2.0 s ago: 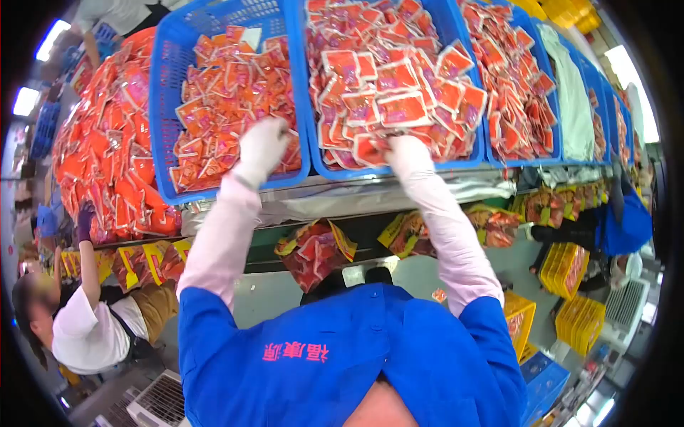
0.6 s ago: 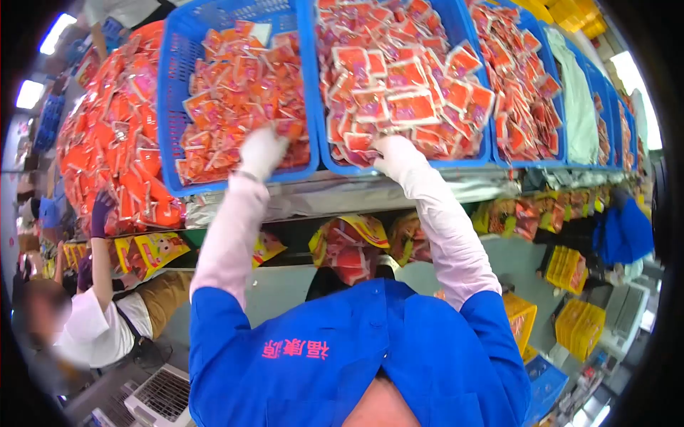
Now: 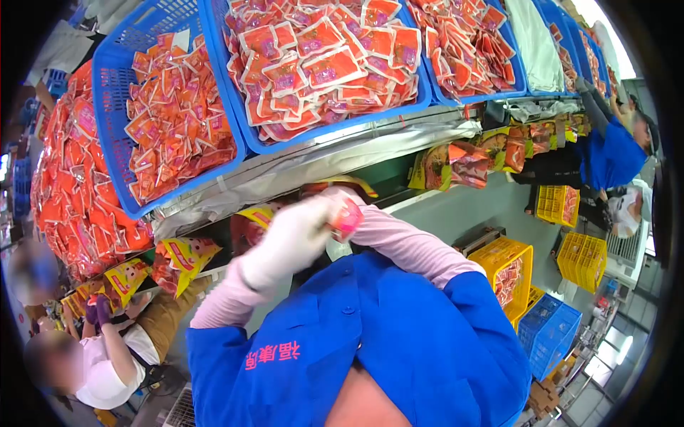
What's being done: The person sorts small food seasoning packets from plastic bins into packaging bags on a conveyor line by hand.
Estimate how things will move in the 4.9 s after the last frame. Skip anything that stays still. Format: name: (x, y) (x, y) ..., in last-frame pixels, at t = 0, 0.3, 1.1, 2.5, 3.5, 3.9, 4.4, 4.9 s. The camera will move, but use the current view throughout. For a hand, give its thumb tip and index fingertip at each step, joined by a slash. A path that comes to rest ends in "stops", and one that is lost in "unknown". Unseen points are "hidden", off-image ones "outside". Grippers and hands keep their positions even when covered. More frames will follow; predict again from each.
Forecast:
small orange seasoning packet: hidden hidden hidden hidden (160, 144) (289, 210) hidden hidden
red white-edged seasoning packet: hidden hidden hidden hidden (276, 60) (357, 162) (259, 252) hidden
left hand: (326, 227)/(335, 213) (320, 224)/(315, 212) (214, 125)/(212, 114) (280, 230)/(277, 227) (149, 134)/(152, 127) (299, 214)/(295, 199) (274, 264)/(263, 245) (231, 268)/(232, 270)
right hand: (311, 229)/(313, 227) (347, 241)/(351, 238) (276, 113)/(270, 90) (294, 219)/(297, 212) (278, 68)/(270, 53) (365, 164)/(360, 139) (271, 243)/(262, 236) (223, 246)/(214, 245)

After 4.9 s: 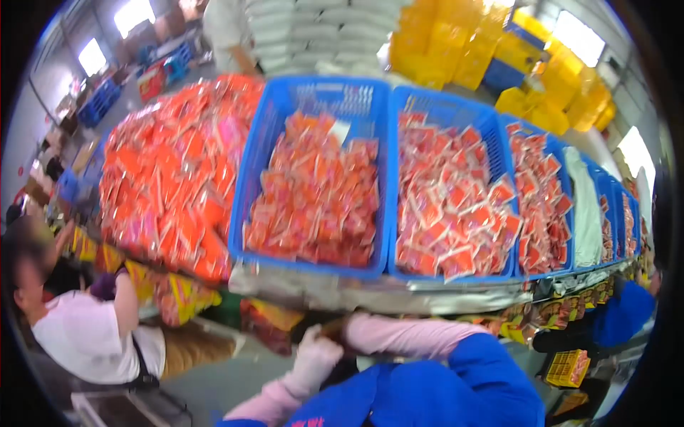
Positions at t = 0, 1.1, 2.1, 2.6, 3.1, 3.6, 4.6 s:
left hand: (334, 352)/(334, 354) (311, 263)/(305, 255) (267, 346)/(267, 343) (270, 305)/(263, 288) (272, 285)/(271, 278) (277, 353)/(267, 346) (305, 354)/(295, 334)
right hand: (322, 331)/(310, 326) (403, 265)/(403, 246) (282, 332)/(287, 333) (373, 286)/(371, 278) (424, 266)/(421, 257) (288, 347)/(289, 345) (314, 339)/(316, 335)

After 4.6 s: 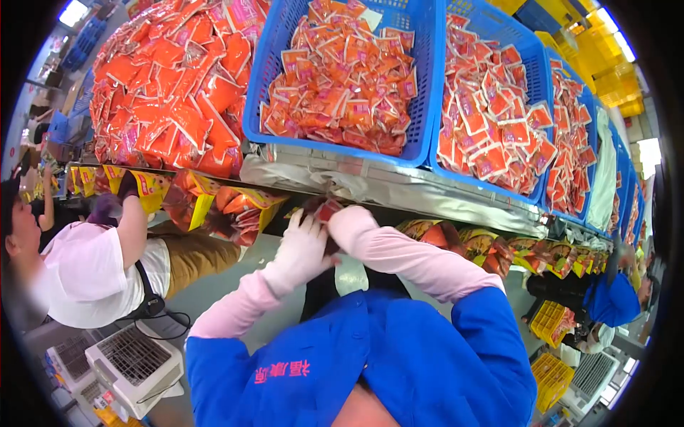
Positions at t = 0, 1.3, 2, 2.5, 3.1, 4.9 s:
red white-edged seasoning packet: hidden (475, 159) (369, 255) (414, 200) hidden hidden
left hand: (334, 255)/(323, 230) (343, 238)/(349, 224) (304, 194)/(295, 190) (337, 170)/(332, 165) (311, 251)/(305, 250) (265, 226)/(257, 225)
right hand: (343, 236)/(345, 232) (479, 145)/(474, 138) (347, 238)/(341, 224) (422, 202)/(420, 189) (320, 247)/(319, 242) (275, 232)/(274, 232)

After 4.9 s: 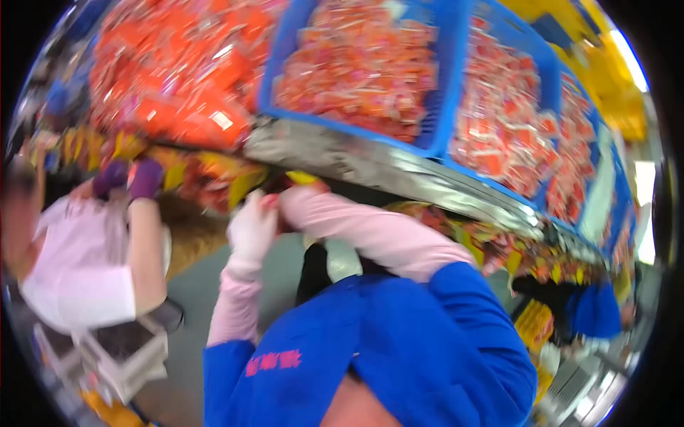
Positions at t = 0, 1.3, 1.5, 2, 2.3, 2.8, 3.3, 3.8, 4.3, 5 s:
red white-edged seasoning packet: hidden hidden hidden (494, 160) (370, 219) hidden hidden hidden hidden hidden
left hand: (276, 204)/(266, 201) (323, 237)/(322, 235) (336, 162)/(333, 157) (372, 135)/(371, 131) (358, 242)/(360, 223) (367, 113)/(357, 100) (388, 200)/(403, 193) (358, 218)/(344, 207) (380, 95)/(375, 94) (345, 239)/(341, 234)
right hand: (278, 212)/(276, 211) (321, 223)/(322, 215) (414, 183)/(409, 177) (499, 173)/(494, 158) (382, 234)/(378, 228) (480, 159)/(486, 159) (483, 202)/(480, 183) (387, 208)/(381, 206) (502, 168)/(502, 161) (365, 216)/(358, 214)

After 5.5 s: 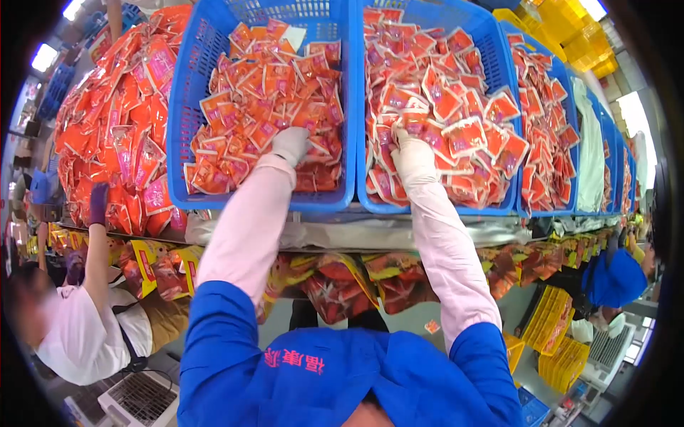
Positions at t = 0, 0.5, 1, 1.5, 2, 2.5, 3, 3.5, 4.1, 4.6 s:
red white-edged seasoning packet: (407, 124) (292, 291) hidden hidden hidden hidden hidden hidden hidden hidden
red white-edged seasoning packet: hidden hidden hidden hidden hidden (419, 161) (308, 311) hidden hidden hidden
left hand: (307, 143)/(302, 136) (289, 317)/(290, 299) (276, 203)/(270, 197) (277, 249)/(279, 247) (263, 315)/(256, 309) (291, 163)/(287, 158) (298, 310)/(298, 295) (297, 189)/(293, 177) (305, 313)/(307, 303) (263, 311)/(258, 309)
right hand: (392, 146)/(399, 125) (302, 293)/(298, 279) (368, 185)/(370, 169) (406, 201)/(402, 189) (264, 284)/(265, 275) (415, 173)/(421, 168) (318, 312)/(316, 302) (384, 202)/(402, 196) (393, 267)/(384, 260) (271, 304)/(273, 297)

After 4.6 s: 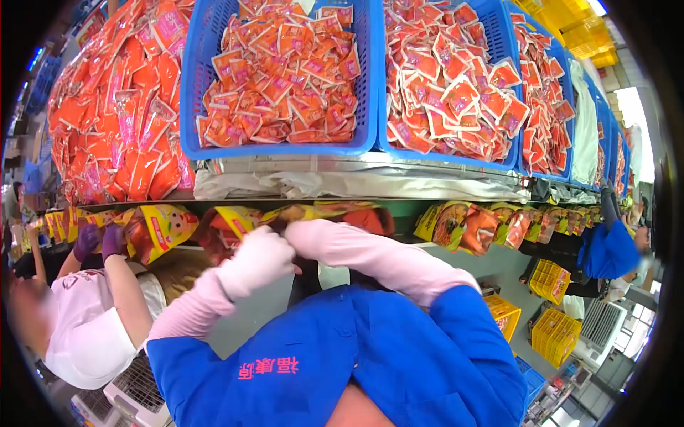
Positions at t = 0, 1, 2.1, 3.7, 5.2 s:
left hand: (288, 256)/(282, 256) (285, 270)/(267, 255) (342, 270)/(342, 251) (317, 232)/(303, 229) (300, 171)/(294, 167)
right hand: (293, 252)/(293, 246) (287, 257)/(290, 257) (354, 247)/(349, 236) (344, 229)/(340, 218) (390, 167)/(381, 156)

